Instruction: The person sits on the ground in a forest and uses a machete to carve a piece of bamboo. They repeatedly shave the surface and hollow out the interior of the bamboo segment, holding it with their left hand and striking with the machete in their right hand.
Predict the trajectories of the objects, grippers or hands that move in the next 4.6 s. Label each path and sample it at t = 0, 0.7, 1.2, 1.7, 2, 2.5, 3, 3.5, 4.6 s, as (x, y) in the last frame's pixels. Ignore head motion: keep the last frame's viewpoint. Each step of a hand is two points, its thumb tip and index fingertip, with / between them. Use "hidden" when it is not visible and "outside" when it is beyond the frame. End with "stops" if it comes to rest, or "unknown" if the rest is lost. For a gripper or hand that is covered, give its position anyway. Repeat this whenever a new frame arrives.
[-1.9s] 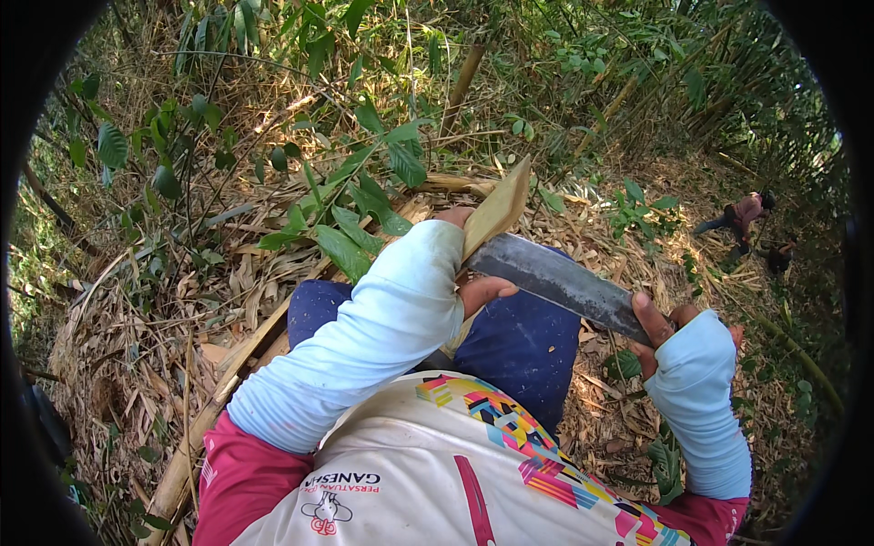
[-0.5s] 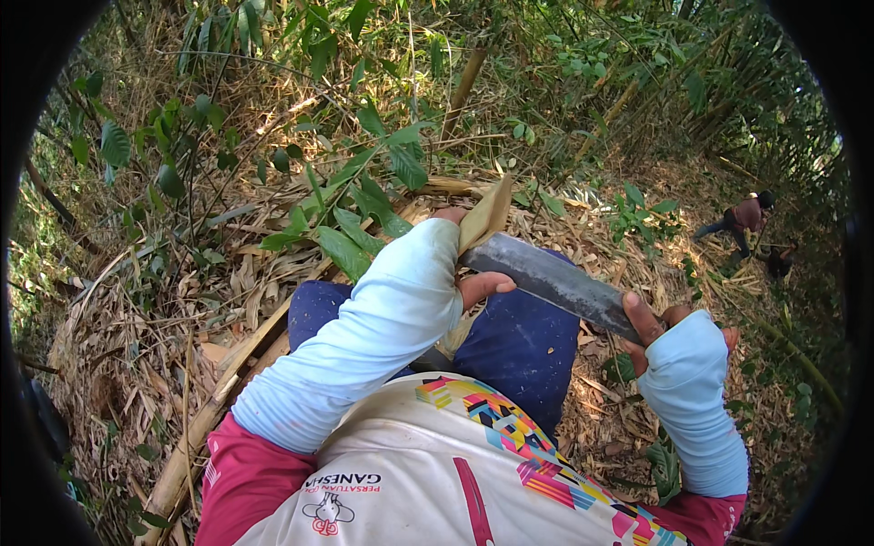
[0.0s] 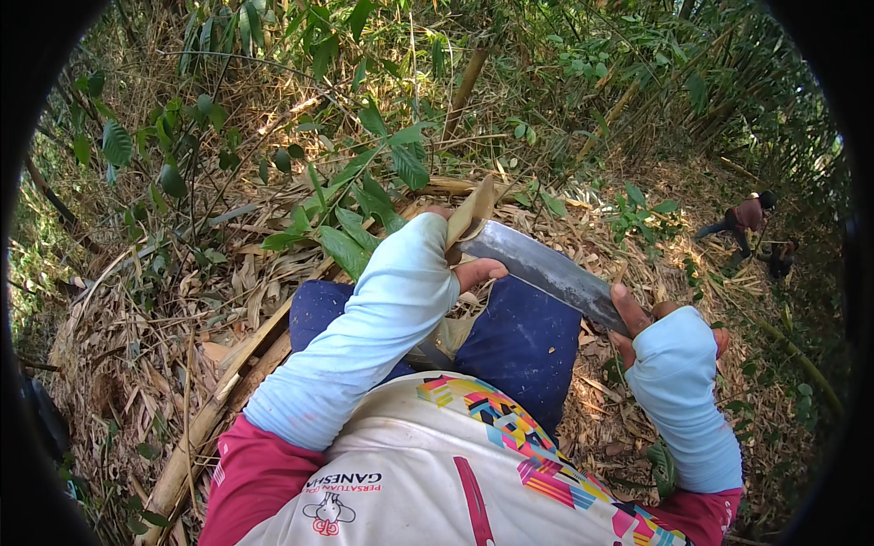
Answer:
carved bamboo scoop: (457, 243) (433, 239) (404, 264) (426, 264) (425, 264) (416, 257) (430, 251) (465, 256) (453, 266)
machete with dark steel blade: (574, 285) (616, 254) (620, 240) (625, 212) (543, 234) (558, 291) (512, 313) (460, 307) (432, 351)
left hand: (499, 274)/(451, 237) (469, 246)/(443, 182) (430, 235)/(426, 186) (451, 308)/(441, 240) (453, 314)/(438, 241) (457, 310)/(424, 230) (475, 348)/(424, 217) (498, 377)/(466, 253) (483, 400)/(452, 251)
right hand: (623, 343)/(617, 286) (617, 316)/(616, 274) (601, 330)/(614, 264) (586, 290)/(622, 232) (573, 303)/(584, 243) (602, 350)/(604, 297) (575, 362)/(569, 303) (552, 329)/(545, 245) (549, 307)/(522, 258)

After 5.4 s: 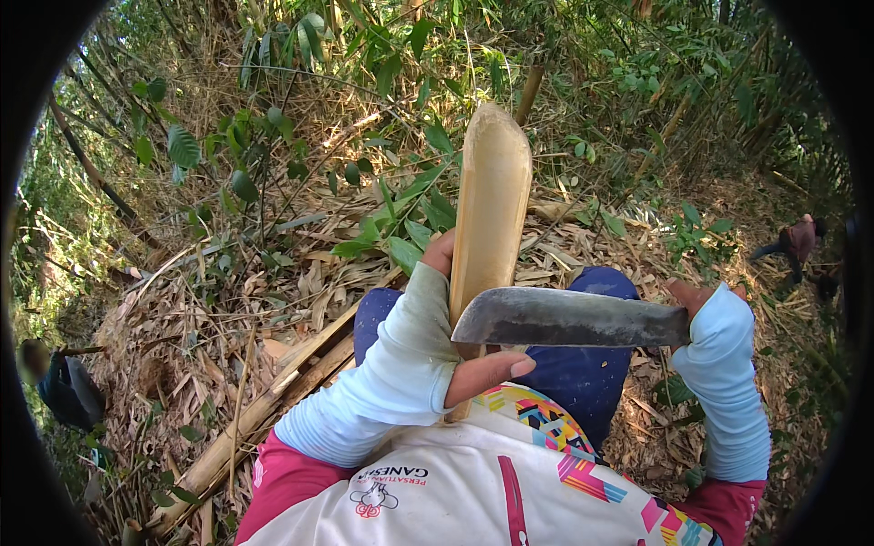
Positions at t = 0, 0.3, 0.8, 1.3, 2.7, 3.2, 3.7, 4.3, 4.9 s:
carved bamboo scoop: (483, 270) (497, 271) (504, 264) (507, 260) (525, 242) (525, 254) (526, 248) (503, 285) (506, 273)
machete with dark steel blade: (598, 321) (605, 322) (607, 316) (611, 313) (625, 302) (628, 313) (630, 306) (690, 218) (617, 328)
left hand: (534, 371)/(474, 229) (537, 365)/(488, 228) (542, 354)/(496, 237) (541, 346)/(506, 248) (556, 344)/(525, 245) (568, 342)/(529, 222) (571, 337)/(531, 230) (569, 338)/(521, 232) (557, 364)/(501, 230)
right hand: (683, 334)/(676, 289) (682, 343)/(681, 290) (689, 339)/(686, 284) (695, 335)/(692, 284) (701, 337)/(708, 279) (703, 337)/(709, 285) (708, 340)/(717, 277) (718, 319)/(727, 258) (694, 356)/(693, 305)

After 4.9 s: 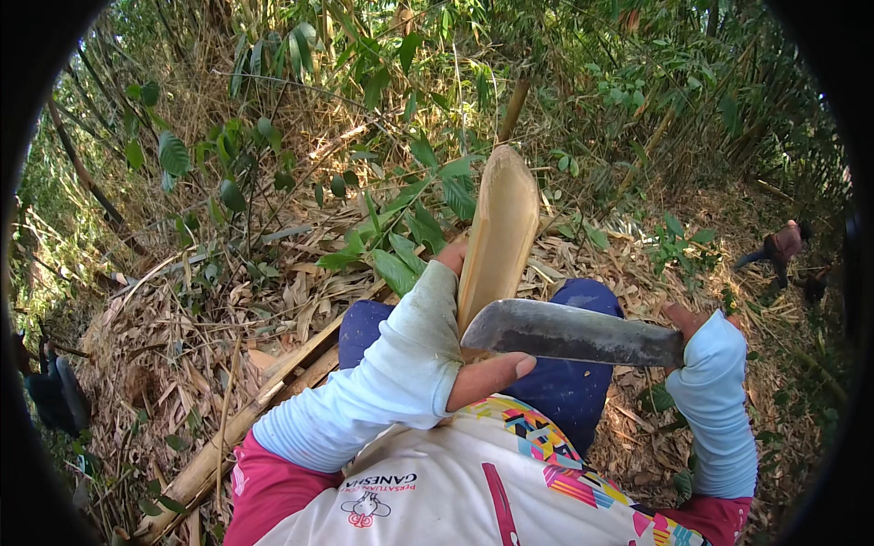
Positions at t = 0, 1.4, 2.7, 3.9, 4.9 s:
carved bamboo scoop: (488, 284) (498, 270) (518, 278) (515, 277) (492, 294)
machete with dark steel blade: (598, 337) (615, 319) (629, 331) (632, 331) (610, 357)
left hand: (537, 371)/(483, 243) (540, 342)/(494, 254) (556, 364)/(518, 264) (553, 360)/(502, 240) (547, 374)/(492, 238)
right hand: (676, 362)/(674, 313) (696, 345)/(696, 296) (722, 336)/(712, 304) (718, 346)/(718, 300) (692, 364)/(692, 319)

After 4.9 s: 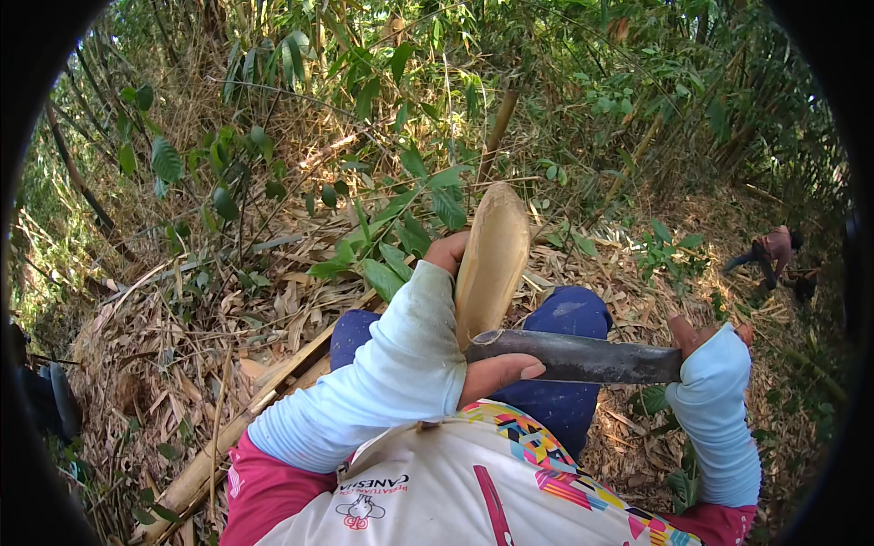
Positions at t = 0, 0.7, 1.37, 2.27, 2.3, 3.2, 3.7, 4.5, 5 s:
carved bamboo scoop: (482, 300) (465, 306) (454, 301) (463, 290) (463, 291) (474, 285) (492, 260) (464, 301) (472, 283)
machete with dark steel blade: (598, 360) (576, 358) (564, 346) (570, 335) (570, 337) (574, 330) (582, 312) (586, 287) (571, 329)
left hand: (538, 376)/(481, 247) (472, 440)/(457, 221) (482, 392)/(453, 220) (494, 385)/(461, 231) (493, 389)/(461, 229) (508, 371)/(468, 225) (527, 337)/(500, 272) (515, 353)/(479, 256) (510, 349)/(475, 252)
right hand: (680, 365)/(678, 321) (657, 372)/(653, 324) (646, 358)/(634, 310) (650, 359)/(643, 312) (649, 359)/(642, 312) (661, 358)/(653, 302) (660, 351)/(661, 294) (626, 356)/(645, 303) (630, 372)/(643, 308)

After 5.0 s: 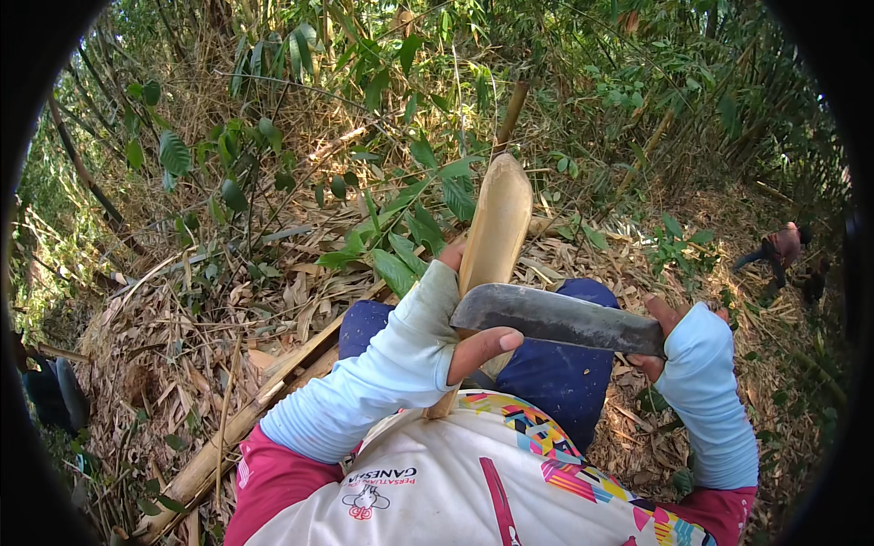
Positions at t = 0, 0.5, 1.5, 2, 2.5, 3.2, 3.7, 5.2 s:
carved bamboo scoop: (483, 273) (488, 261) (500, 257) (502, 257) (507, 260) (494, 276) stops
machete with dark steel blade: (582, 322) (590, 313) (606, 315) (607, 313) (612, 315) (601, 331) (615, 317) (624, 318)
left hand: (520, 341)/(487, 241) (529, 328)/(492, 245) (546, 342)/(496, 235) (536, 340)/(500, 242) (545, 341)/(508, 241) (535, 364)/(497, 244) (542, 346)/(502, 244) (543, 351)/(501, 247)
right hand: (640, 367)/(654, 303) (642, 361)/(665, 295) (661, 354)/(681, 289) (658, 361)/(682, 297) (673, 357)/(691, 290) (666, 372)/(680, 299) (678, 361)/(697, 288) (681, 372)/(704, 296)

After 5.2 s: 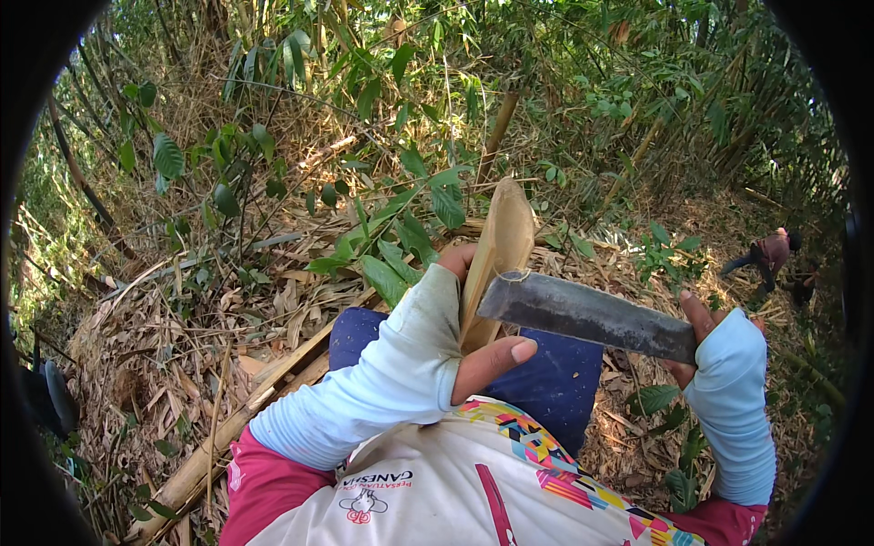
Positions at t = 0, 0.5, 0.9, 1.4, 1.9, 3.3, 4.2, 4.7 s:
carved bamboo scoop: (485, 276) (499, 283) (496, 265) (499, 263) (495, 248) (467, 273) (473, 256) (476, 243)
machete with dark steel blade: (610, 321) (612, 334) (615, 323) (616, 321) (618, 308) (534, 324) (542, 309) (547, 299)
left hand: (531, 351)/(489, 252) (541, 361)/(498, 254) (545, 337)/(501, 263) (539, 344)/(489, 245) (538, 330)/(497, 263) (495, 369)/(457, 237) (511, 345)/(483, 255) (513, 323)/(490, 291)
right hand: (668, 372)/(689, 297) (678, 373)/(692, 295) (676, 371)/(698, 291) (679, 370)/(697, 290) (685, 371)/(704, 289) (606, 359)/(612, 284) (621, 351)/(624, 274) (626, 343)/(634, 265)

